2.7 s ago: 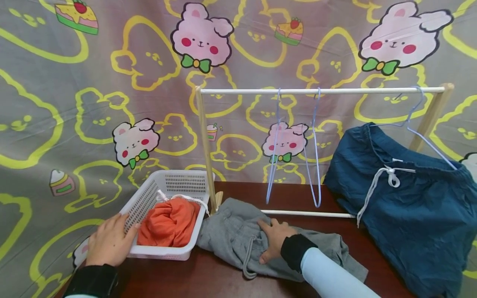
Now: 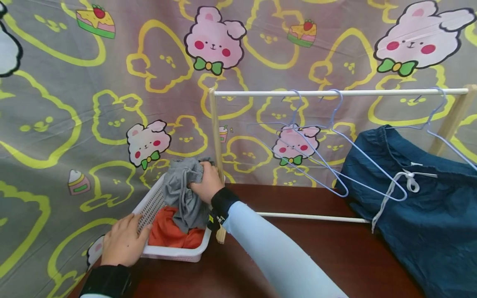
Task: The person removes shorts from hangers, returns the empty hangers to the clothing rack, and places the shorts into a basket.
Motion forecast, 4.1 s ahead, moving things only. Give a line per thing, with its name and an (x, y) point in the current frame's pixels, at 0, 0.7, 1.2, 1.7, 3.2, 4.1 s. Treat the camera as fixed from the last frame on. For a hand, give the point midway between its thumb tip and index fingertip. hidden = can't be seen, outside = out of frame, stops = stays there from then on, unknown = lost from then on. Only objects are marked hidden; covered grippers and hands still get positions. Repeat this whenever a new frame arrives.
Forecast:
gray drawstring shorts: (186, 194) (184, 203) (187, 201) (199, 195) stops
right hand: (194, 173) (196, 185) (199, 191) (208, 194) (298, 207) (328, 215)

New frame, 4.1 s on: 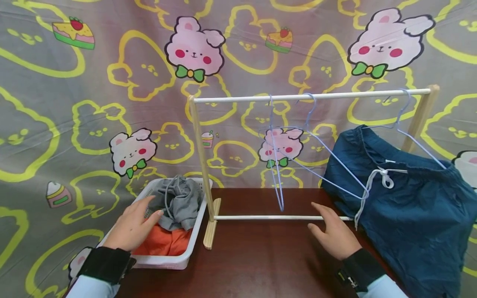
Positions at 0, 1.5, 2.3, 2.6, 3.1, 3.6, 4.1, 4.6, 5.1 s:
dark blue drawstring shorts: (401, 205) (401, 205) (401, 205) (401, 205) (401, 205) (401, 205) (386, 201) (382, 190) (380, 202)
light blue wire hanger: (396, 137) (396, 137) (396, 137) (396, 137) (396, 137) (396, 137) (389, 136) (400, 128) (391, 137)
left hand: (158, 203) (201, 138) (203, 144) stops
right hand: (310, 214) (316, 216) (342, 206) (370, 193) (435, 167) (441, 164) (435, 168) (437, 166) (437, 175)

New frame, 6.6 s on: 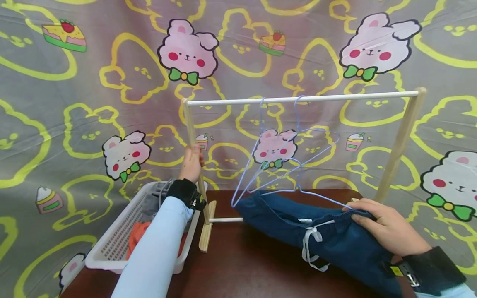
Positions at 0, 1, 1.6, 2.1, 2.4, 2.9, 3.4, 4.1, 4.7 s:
dark blue drawstring shorts: (320, 236) (302, 235) (294, 238) (288, 241) (287, 244) (282, 244) (279, 241) (266, 248) (268, 251)
light blue wire hanger: (298, 195) (278, 195) (271, 197) (270, 200) (269, 202) (261, 203) (254, 199) (253, 190) (261, 200)
left hand: (198, 146) (195, 162) (221, 196) (231, 210) (237, 213) (235, 211) (226, 207) (221, 202) (231, 208)
right hand: (348, 211) (324, 207) (319, 209) (316, 212) (315, 215) (313, 213) (328, 216) (335, 213) (328, 210)

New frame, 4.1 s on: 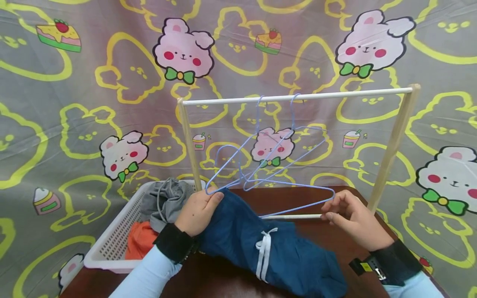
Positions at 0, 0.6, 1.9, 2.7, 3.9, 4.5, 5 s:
dark blue drawstring shorts: (262, 246) (265, 248) (262, 254) (258, 257) stops
light blue wire hanger: (250, 189) (258, 198) (303, 202) (336, 170) (337, 138) (331, 141) (333, 143)
left hand: (218, 200) (228, 206) (224, 208) (223, 208) (219, 200) (205, 196) (180, 204)
right hand: (331, 210) (324, 207) (377, 206) (416, 194) (386, 174) (371, 185) (352, 197)

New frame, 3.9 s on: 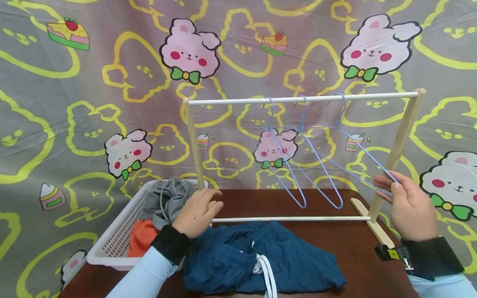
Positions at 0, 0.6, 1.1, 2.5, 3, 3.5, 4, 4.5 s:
dark blue drawstring shorts: (262, 258) (262, 258) (262, 258) (262, 258) (262, 258) (248, 257) (251, 258) (239, 260)
left hand: (222, 199) (208, 195) (184, 203) (119, 230) stops
right hand: (391, 177) (376, 188) (356, 199) (312, 214) (264, 234) (242, 246) (245, 254) (247, 243)

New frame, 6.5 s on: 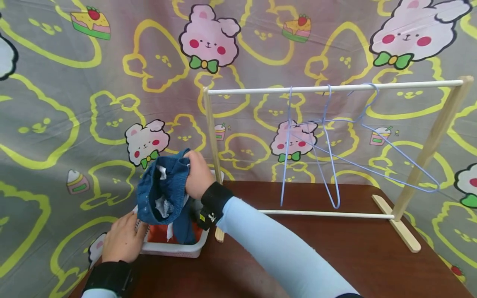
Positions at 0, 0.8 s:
dark blue drawstring shorts: (165, 195) (168, 215)
right hand: (180, 166) (184, 209)

